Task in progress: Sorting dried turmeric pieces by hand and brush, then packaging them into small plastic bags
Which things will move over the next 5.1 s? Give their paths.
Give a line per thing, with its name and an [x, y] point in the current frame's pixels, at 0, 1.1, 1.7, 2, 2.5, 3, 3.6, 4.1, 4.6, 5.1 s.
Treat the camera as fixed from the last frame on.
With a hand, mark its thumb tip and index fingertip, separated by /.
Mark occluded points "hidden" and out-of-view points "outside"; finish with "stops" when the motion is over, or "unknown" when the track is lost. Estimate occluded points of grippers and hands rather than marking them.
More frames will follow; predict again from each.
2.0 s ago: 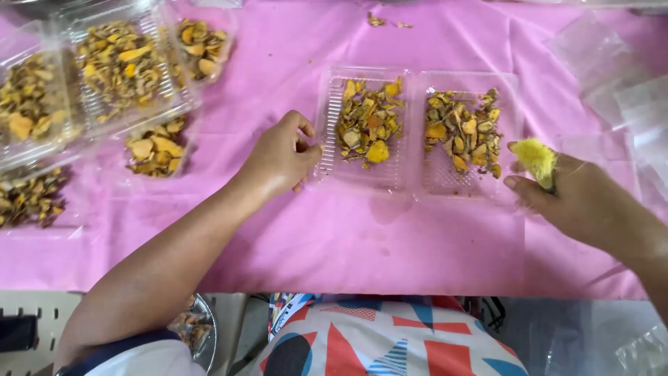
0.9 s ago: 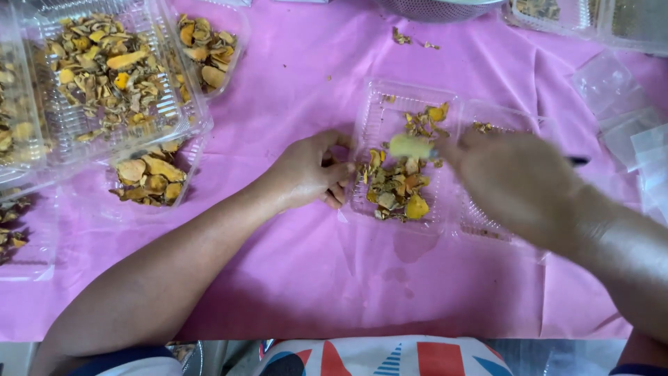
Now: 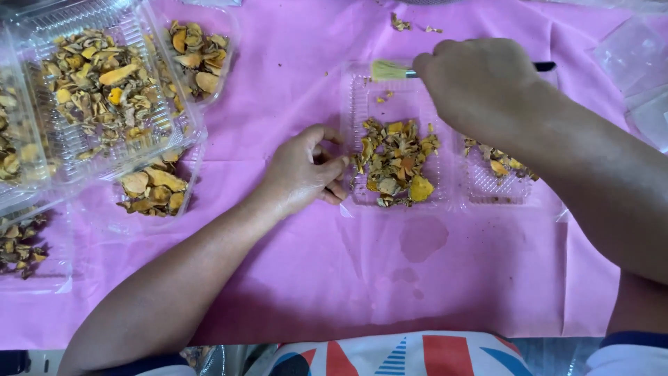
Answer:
yellow-handled paintbrush: [444, 70] [452, 132] [536, 118] [586, 117] [569, 110] [534, 138] [513, 147] [609, 92] [526, 124] [601, 99]
left hand: [348, 160]/[347, 149] [333, 160]/[342, 154] [334, 150]/[338, 122] [415, 186]/[402, 185] [393, 147]/[391, 147] [389, 174]/[387, 186] [377, 169]/[395, 168] [396, 101]/[400, 119] [407, 98]/[413, 105] [360, 84]/[375, 65]
right hand: [475, 90]/[442, 85] [453, 151]/[437, 153] [543, 122]/[517, 93] [576, 122]/[561, 88] [558, 117]/[546, 70] [530, 135]/[501, 116] [510, 143]/[484, 125] [610, 118]/[581, 80] [490, 136]/[470, 131] [560, 93]/[540, 80]

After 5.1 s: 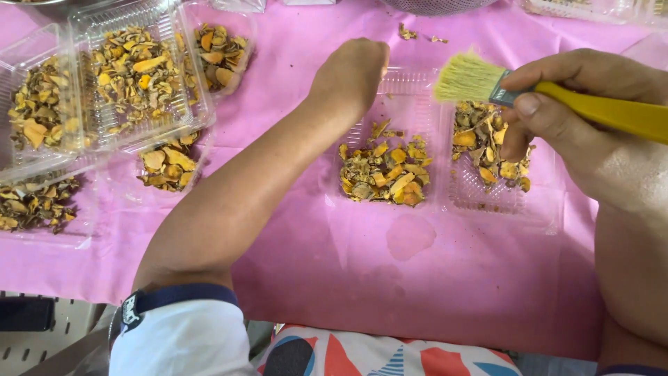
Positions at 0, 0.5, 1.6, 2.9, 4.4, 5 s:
yellow-handled paintbrush: [558, 99] [539, 95] [513, 115] [516, 116] [536, 122] [510, 191]
thin curved turmeric slice: hidden hidden [397, 95] [376, 102] [376, 102] hidden
left hand: [356, 83]/[367, 66] [362, 150]/[374, 155] [392, 93]/[398, 65] [400, 207]/[394, 211] [389, 163]/[398, 170] [406, 126]/[413, 130]
right hand: [519, 92]/[505, 80] [507, 95]/[502, 82] [478, 123]/[480, 104] [479, 117]/[471, 103] [502, 123]/[488, 111] [479, 194]/[449, 180]

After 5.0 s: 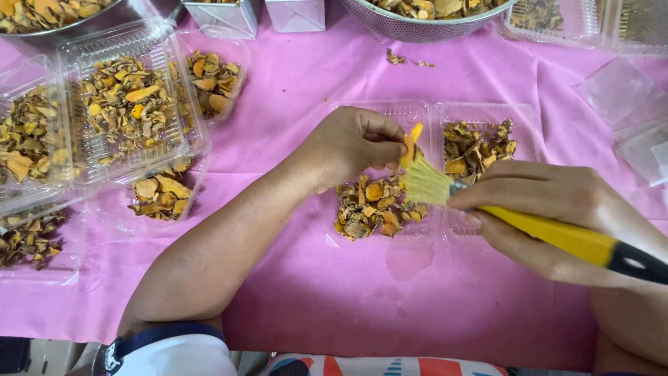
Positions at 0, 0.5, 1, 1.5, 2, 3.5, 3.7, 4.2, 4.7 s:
yellow-handled paintbrush: [511, 215] [515, 194] [517, 168] [518, 142] [519, 145] [511, 192] [489, 218] [511, 159] [511, 150]
large forked turmeric slice: [411, 144] [412, 128] [403, 113] [377, 110] hidden hidden hidden hidden hidden
round orange turmeric piece: hidden hidden hidden hidden hidden [405, 146] [404, 146] [408, 140] [376, 99]
left hand: [403, 151]/[410, 155] [399, 135]/[406, 128] [390, 118]/[399, 114] [364, 121]/[362, 130] [351, 142]/[363, 149] [405, 151]/[405, 129] [401, 149]/[404, 123] [398, 139]/[404, 113] [373, 98]/[377, 83]
right hand: [482, 219]/[451, 206] [480, 199]/[454, 189] [481, 173]/[465, 164] [484, 138]/[476, 129] [489, 141]/[479, 127] [465, 187]/[453, 168] [443, 216]/[426, 207] [482, 164]/[463, 155] [480, 145]/[463, 139]

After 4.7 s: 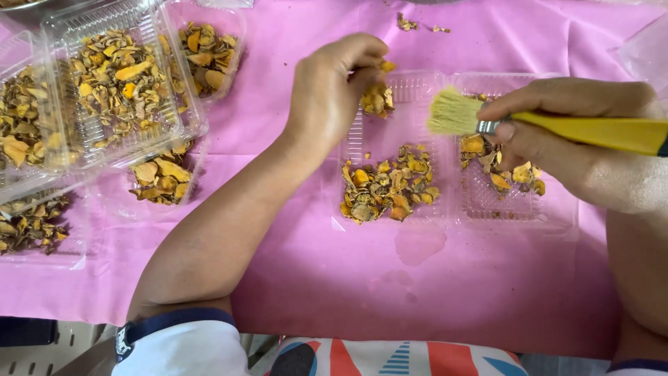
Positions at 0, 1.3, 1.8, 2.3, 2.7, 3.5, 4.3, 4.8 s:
yellow-handled paintbrush: [538, 123] [543, 118] [509, 196] [525, 178] [531, 139] [507, 180] [592, 113] [573, 128]
round orange turmeric piece: [385, 68] [386, 102] stops
brownish turmeric piece: hidden hidden [405, 154] [401, 152] [409, 140] [406, 114] [414, 93] [411, 115]
left hand: [382, 68]/[386, 50] [378, 206]/[386, 207] [398, 158]/[420, 112] [398, 152]/[414, 95] [403, 146]/[414, 77] [413, 112]/[407, 52] [363, 90]/[404, 91] [386, 107]/[373, 116]
right hand: [502, 118]/[482, 112] [514, 125]/[495, 112] [472, 200]/[443, 190] [485, 187]/[461, 172] [495, 151]/[471, 138] [464, 182]/[442, 174] [556, 120]/[532, 94] [527, 127]/[509, 113]

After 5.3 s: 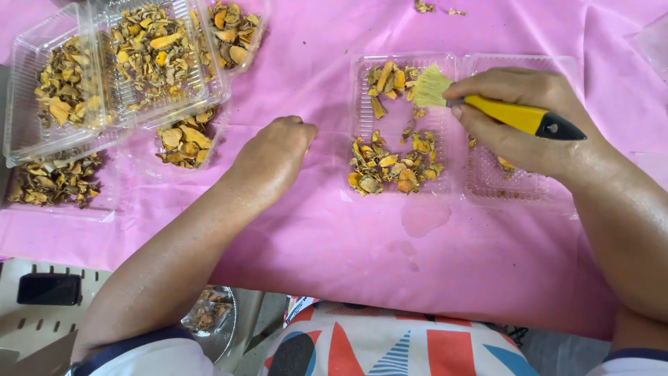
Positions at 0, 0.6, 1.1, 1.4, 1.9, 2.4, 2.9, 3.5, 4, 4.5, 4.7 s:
yellow-handled paintbrush: [493, 109] [470, 141] [520, 118] [542, 86] [554, 89] [543, 94] [544, 95] [547, 95] [513, 165] [548, 126] [527, 126]
broad orange turmeric slice: [407, 181] [407, 181] [407, 181] [407, 181] [407, 181] hidden hidden hidden [405, 128] [402, 116] [404, 99]
left hand: [282, 155]/[297, 160] [332, 135]/[336, 142] [398, 104]/[407, 69] [402, 74]/[411, 56] [403, 166]/[403, 160] [408, 174]/[415, 186] [397, 170]/[411, 175] [387, 164]/[391, 163] [406, 125]/[408, 112] [394, 112]/[396, 98] [396, 96]/[396, 80]
right hand: [459, 108]/[448, 98] [440, 152]/[427, 143] [479, 113]/[463, 97] [494, 75]/[488, 61] [508, 73]/[497, 63] [499, 80]/[491, 69] [498, 87]/[491, 73] [508, 85]/[497, 74] [474, 165]/[452, 150] [501, 134]/[486, 110] [477, 129]/[457, 119]

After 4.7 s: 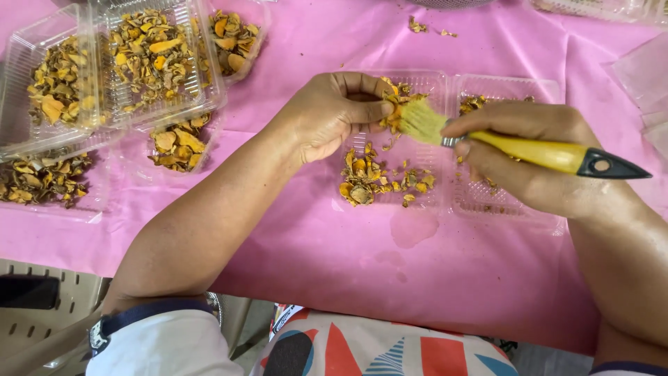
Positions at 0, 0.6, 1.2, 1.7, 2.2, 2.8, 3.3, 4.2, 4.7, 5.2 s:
yellow-handled paintbrush: [511, 145] [523, 123] [512, 127] [491, 142] [521, 138] [514, 205] [509, 170] [508, 122] [496, 115] [492, 117]
broad orange turmeric slice: [396, 115] [404, 95] [407, 110] [407, 110] [407, 110] hidden hidden hidden hidden hidden
curled brown turmeric piece: hidden hidden hidden hidden hidden [397, 155] [397, 143] [410, 98] [413, 92] [413, 92]
left hand: [389, 111]/[389, 96] [373, 87]/[378, 87] [344, 181]/[363, 191] [339, 189]/[355, 195] [338, 188]/[361, 191] [398, 156]/[406, 144] [393, 137]/[396, 124] [401, 87]/[404, 111] [399, 153]/[393, 156] [350, 191]/[365, 198]
right hand: [464, 147]/[446, 136] [484, 124]/[474, 105] [474, 125]/[469, 105] [463, 146]/[452, 130] [486, 137]/[475, 115] [479, 207]/[455, 181] [463, 164]/[456, 136] [473, 122]/[464, 108] [473, 116]/[464, 101] [470, 117]/[463, 103]

